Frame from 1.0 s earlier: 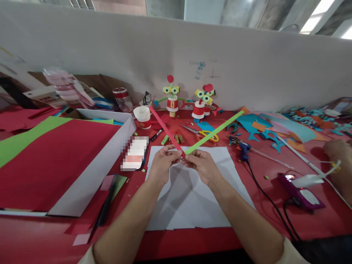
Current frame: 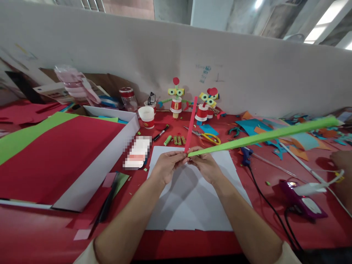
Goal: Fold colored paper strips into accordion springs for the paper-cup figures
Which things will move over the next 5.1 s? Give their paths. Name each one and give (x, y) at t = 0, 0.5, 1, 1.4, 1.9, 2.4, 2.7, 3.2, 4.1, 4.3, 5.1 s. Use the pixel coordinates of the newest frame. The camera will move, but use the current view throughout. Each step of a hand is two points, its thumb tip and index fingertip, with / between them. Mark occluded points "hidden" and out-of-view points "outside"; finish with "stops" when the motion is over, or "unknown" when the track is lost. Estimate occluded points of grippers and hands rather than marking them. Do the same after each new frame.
joined red and green paper strips: (187, 155) (188, 154) (189, 153) (188, 153) (188, 159) (171, 161) (159, 144) (187, 152) (189, 155) (189, 155) (190, 151)
left hand: (187, 153)/(186, 154) (189, 157)/(188, 155) (191, 158)/(191, 155) (191, 154)/(188, 154) (191, 158)/(188, 160) (172, 161)/(171, 160) (163, 146)/(159, 146) (188, 151)/(185, 151) (188, 152)/(186, 158) (188, 153)/(185, 159) (190, 153)/(188, 154)
right hand: (189, 155)/(190, 154) (189, 154)/(188, 154) (190, 154)/(192, 153) (190, 154)/(195, 150) (193, 152)/(194, 157) (224, 137)/(230, 139) (231, 138)/(233, 141) (191, 153)/(189, 152) (192, 153)/(191, 156) (190, 154)/(190, 155) (191, 152)/(193, 155)

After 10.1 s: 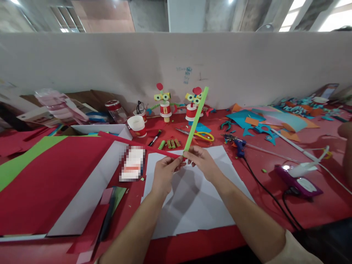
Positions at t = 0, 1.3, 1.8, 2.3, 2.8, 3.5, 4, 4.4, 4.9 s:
left hand: (184, 157)/(182, 159) (181, 155)/(181, 155) (182, 156)/(182, 158) (181, 158)/(180, 160) (180, 163)/(182, 161) (181, 155)/(180, 159) stops
right hand: (185, 152)/(189, 159) (183, 155)/(184, 157) (182, 156)/(180, 158) (181, 159)/(181, 159) (182, 159)/(181, 157) (183, 154)/(184, 154) (181, 157)/(184, 156) stops

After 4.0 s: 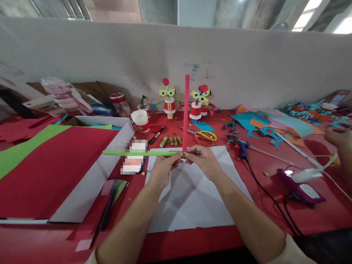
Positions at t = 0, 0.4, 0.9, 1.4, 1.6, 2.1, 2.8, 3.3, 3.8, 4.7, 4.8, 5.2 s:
joined red and green paper strips: (184, 154) (183, 153) (184, 153) (184, 154) (184, 154) (184, 155) (185, 155) (184, 156) (183, 154) (200, 147) (197, 147) (186, 152)
left hand: (184, 152)/(183, 154) (182, 151)/(180, 155) (184, 152)/(182, 154) (183, 154)/(180, 153) (183, 154)/(180, 153) (183, 155)/(180, 152) (184, 155)/(180, 153) (183, 154)/(179, 152) (183, 153)/(177, 151) (180, 155)/(180, 147) (186, 160)/(185, 149) (183, 151)/(183, 156)
right hand: (184, 154)/(186, 154) (185, 151)/(185, 153) (185, 153)/(187, 154) (185, 153)/(187, 153) (185, 154)/(186, 152) (185, 154)/(186, 152) (187, 156)/(185, 156) (182, 156)/(184, 154) (183, 155)/(184, 152) (199, 147)/(199, 144) (197, 146)/(198, 146) (187, 152)/(188, 154)

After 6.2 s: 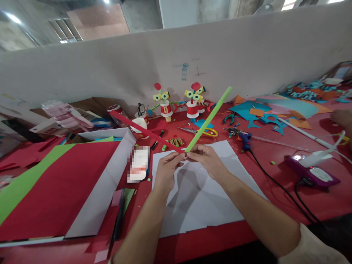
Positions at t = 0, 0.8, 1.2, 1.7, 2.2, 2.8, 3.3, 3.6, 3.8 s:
right hand: (185, 153)/(188, 154) (185, 155)/(186, 156) (184, 154)/(185, 153) (185, 154)/(184, 152) (185, 156)/(185, 155) (185, 155)/(190, 154) (184, 152)/(186, 157) (183, 154)/(186, 159) (184, 155)/(185, 160)

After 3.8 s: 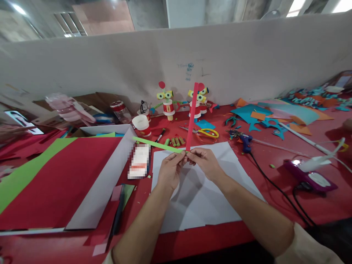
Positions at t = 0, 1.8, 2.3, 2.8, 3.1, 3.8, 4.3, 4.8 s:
joined red and green paper strips: (187, 152) (178, 153) (175, 151) (180, 153) (182, 153) (183, 152) (179, 152) (185, 155)
left hand: (187, 152)/(185, 154) (180, 151)/(179, 152) (180, 152)/(177, 154) (184, 153)/(180, 155) (183, 150)/(182, 154) (186, 154)/(183, 151) (181, 152)/(177, 150) (188, 155)/(185, 154)

